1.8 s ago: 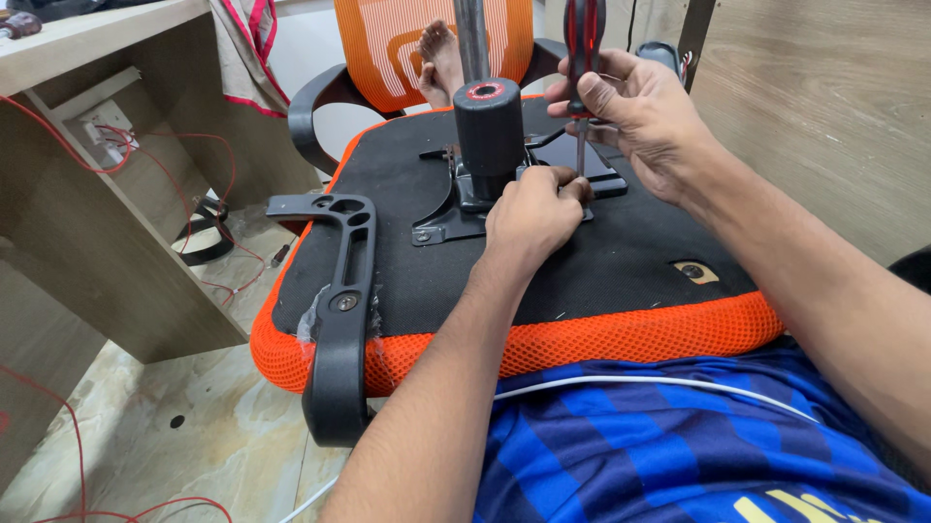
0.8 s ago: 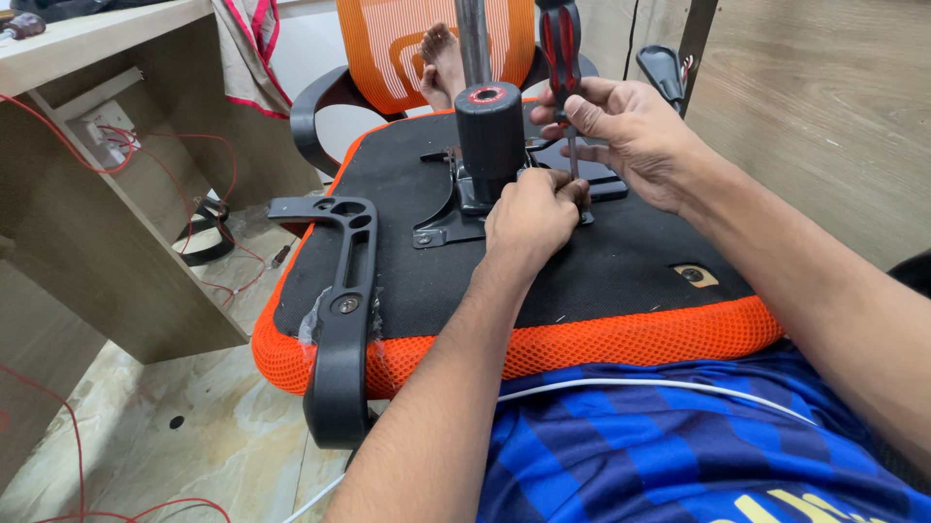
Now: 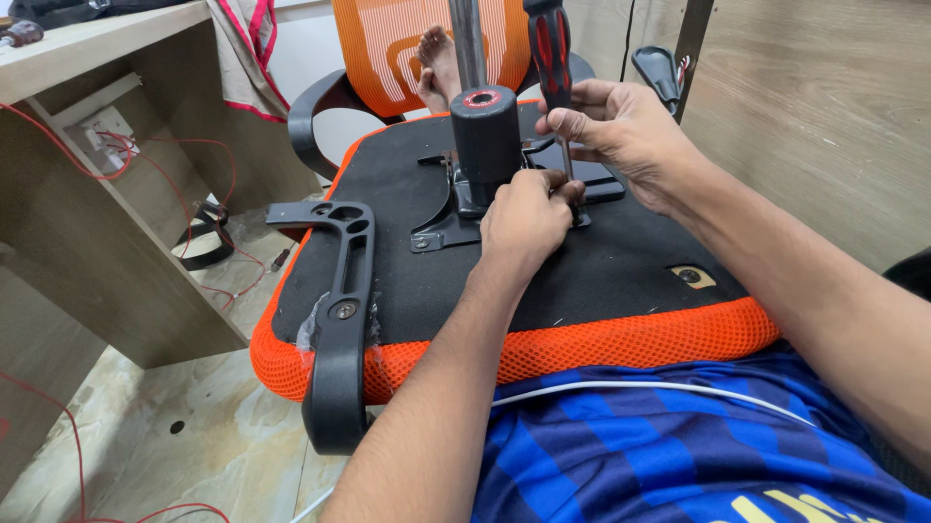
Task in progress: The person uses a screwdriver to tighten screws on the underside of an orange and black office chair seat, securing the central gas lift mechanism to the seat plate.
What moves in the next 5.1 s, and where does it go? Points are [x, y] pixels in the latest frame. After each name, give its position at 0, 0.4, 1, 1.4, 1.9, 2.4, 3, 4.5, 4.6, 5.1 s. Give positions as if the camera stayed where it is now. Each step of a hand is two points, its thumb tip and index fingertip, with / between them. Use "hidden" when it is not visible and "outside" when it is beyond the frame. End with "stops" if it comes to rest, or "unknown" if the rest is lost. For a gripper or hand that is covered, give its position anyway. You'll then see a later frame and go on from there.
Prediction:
red and black screwdriver: [556, 87] [561, 86] [567, 90] [597, 76] [560, 84] [468, 104] [412, 106] [404, 108] stops
left hand: [579, 186]/[575, 190] [581, 188]/[575, 185] [581, 189]/[576, 190] [589, 186]/[579, 191] [542, 190]/[537, 192] [395, 236]/[395, 230] [403, 226]/[407, 218] [421, 224]/[421, 218] stops
right hand: [552, 116]/[545, 107] [555, 113]/[546, 114] [562, 105]/[551, 107] [594, 73]/[573, 83] [558, 82]/[540, 77] [464, 124]/[448, 114] [400, 130]/[393, 100] [400, 120]/[384, 108] [393, 121]/[392, 98] [393, 116]/[369, 110]

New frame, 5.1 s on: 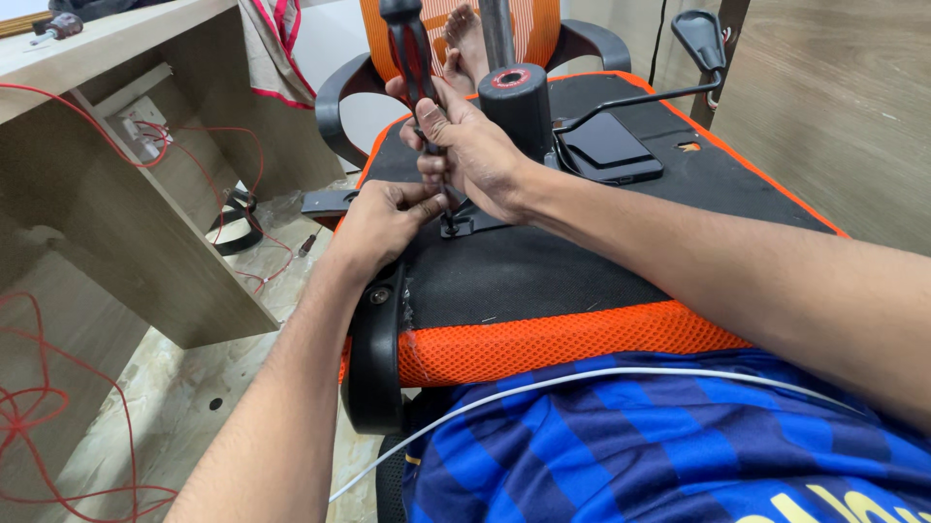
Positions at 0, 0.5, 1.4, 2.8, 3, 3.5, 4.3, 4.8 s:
right hand: [416, 97]/[391, 93] [415, 100]/[393, 108] [422, 117]/[394, 101] [412, 88]/[399, 100] [407, 111]/[394, 110] [410, 76]/[395, 106] [404, 94]/[397, 109] [400, 88]/[397, 108]

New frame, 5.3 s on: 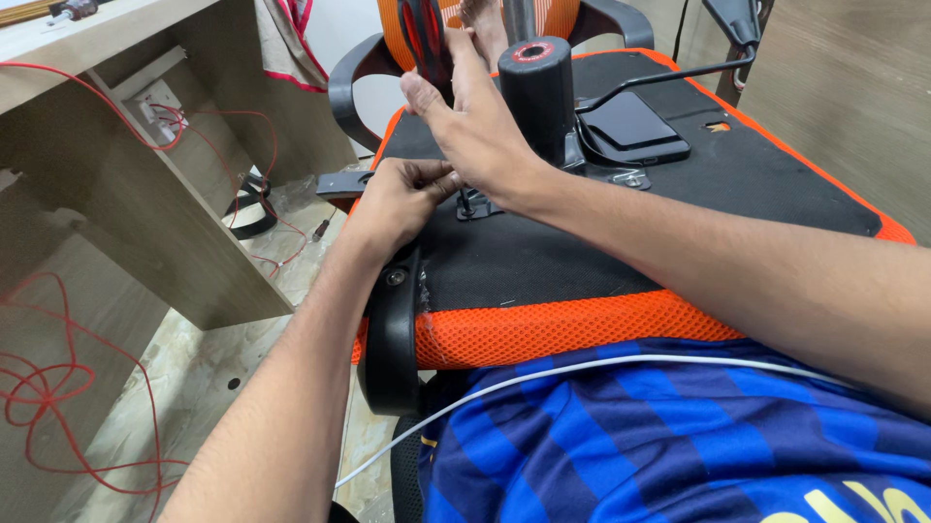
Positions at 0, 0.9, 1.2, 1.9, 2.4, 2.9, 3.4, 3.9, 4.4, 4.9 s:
red and black screwdriver: [435, 65] [437, 66] [423, 71] [413, 81] [414, 79] [430, 71] [439, 69] [426, 69] [425, 73] [419, 75]
right hand: [407, 65]/[402, 77] [429, 54]/[411, 74] [405, 99]/[414, 74] [424, 88]/[412, 67] [421, 102]/[414, 77] [432, 105]/[423, 90] [431, 104]/[435, 76] [436, 92]/[431, 67] [439, 94]/[426, 58] [426, 103]/[423, 61]

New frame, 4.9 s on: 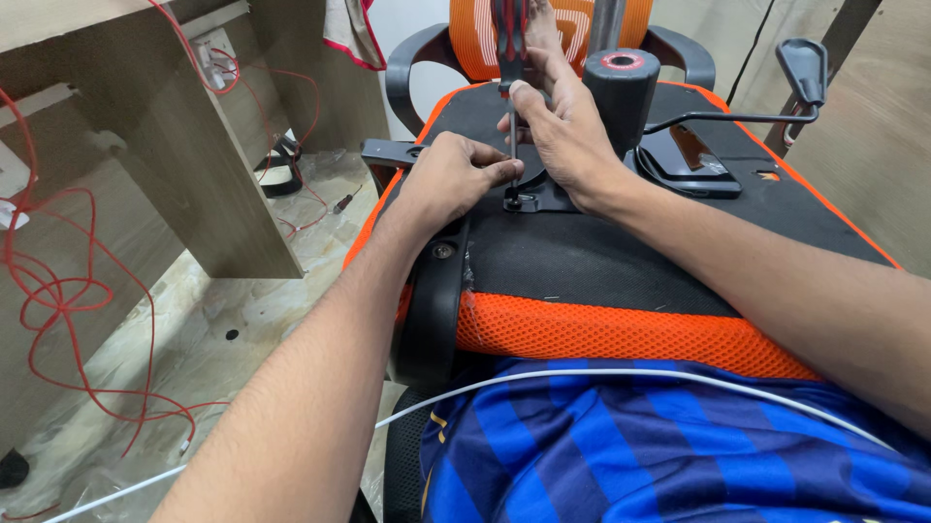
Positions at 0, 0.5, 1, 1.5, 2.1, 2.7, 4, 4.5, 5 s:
red and black screwdriver: [511, 61] [512, 58] [512, 63] [512, 62] [519, 60] [529, 61] [522, 60] [518, 55] [524, 65]
right hand: [512, 89]/[516, 49] [515, 100]/[504, 68] [518, 103]/[507, 72] [514, 110]/[511, 69] [519, 101]/[511, 68] [507, 103]/[505, 86] [514, 113]/[503, 76] [516, 108]/[501, 85] [511, 126]/[506, 103]

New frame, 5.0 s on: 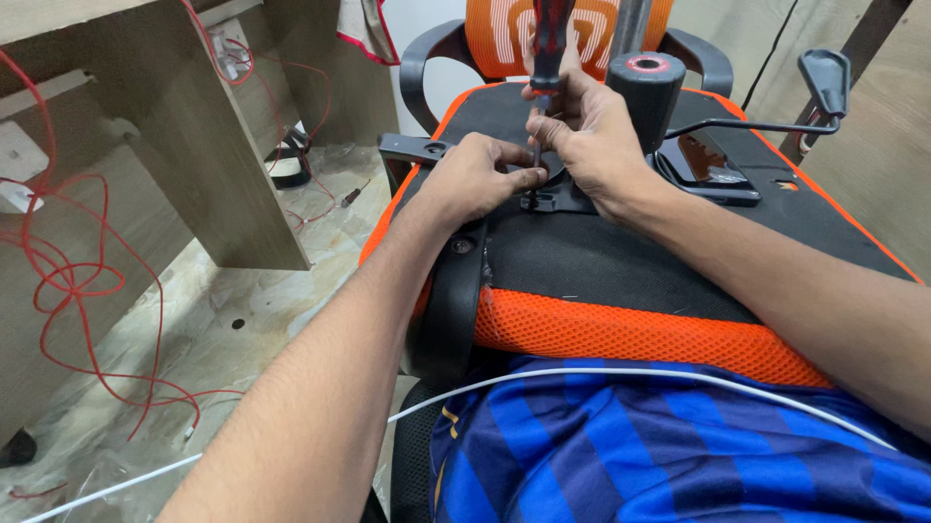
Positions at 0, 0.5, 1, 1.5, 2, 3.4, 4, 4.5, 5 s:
right hand: [531, 123]/[526, 100] [525, 123]/[521, 107] [527, 119]/[524, 107] [526, 121]/[525, 107] [529, 118]/[527, 110] [537, 120]/[527, 93] [544, 114]/[531, 90] [541, 106]/[530, 93] [541, 110]/[533, 81]

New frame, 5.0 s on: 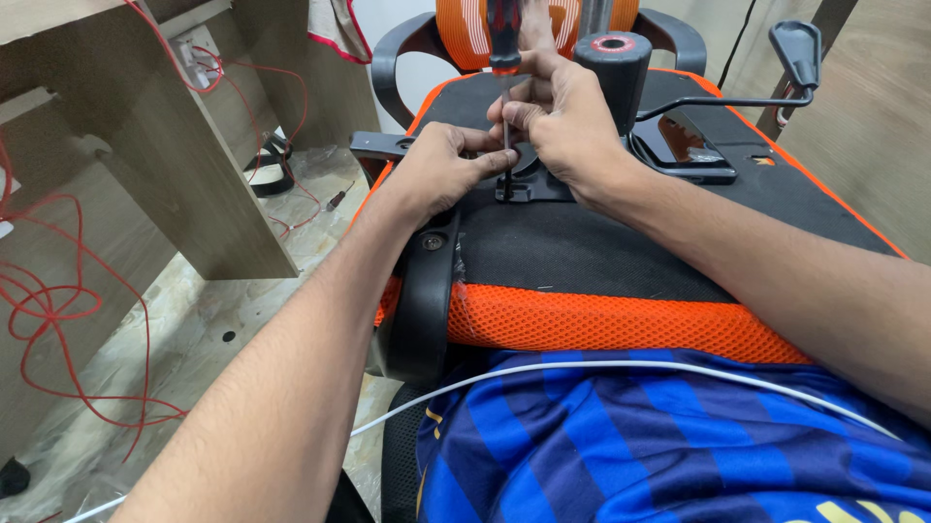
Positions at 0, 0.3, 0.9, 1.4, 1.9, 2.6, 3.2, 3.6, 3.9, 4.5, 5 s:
red and black screwdriver: [505, 49] [505, 48] [494, 53] [505, 51] [504, 51] [510, 50] [515, 48] [507, 48] [512, 48] [526, 51] [518, 45]
right hand: [510, 108]/[500, 79] [498, 105]/[494, 99] [490, 111]/[487, 107] [507, 105]/[493, 107] [501, 105]/[497, 100] [503, 112]/[497, 101] [505, 105]/[495, 99] [503, 111]/[497, 101] [506, 104]/[492, 101] [516, 103]/[500, 83] [510, 99]/[500, 94]

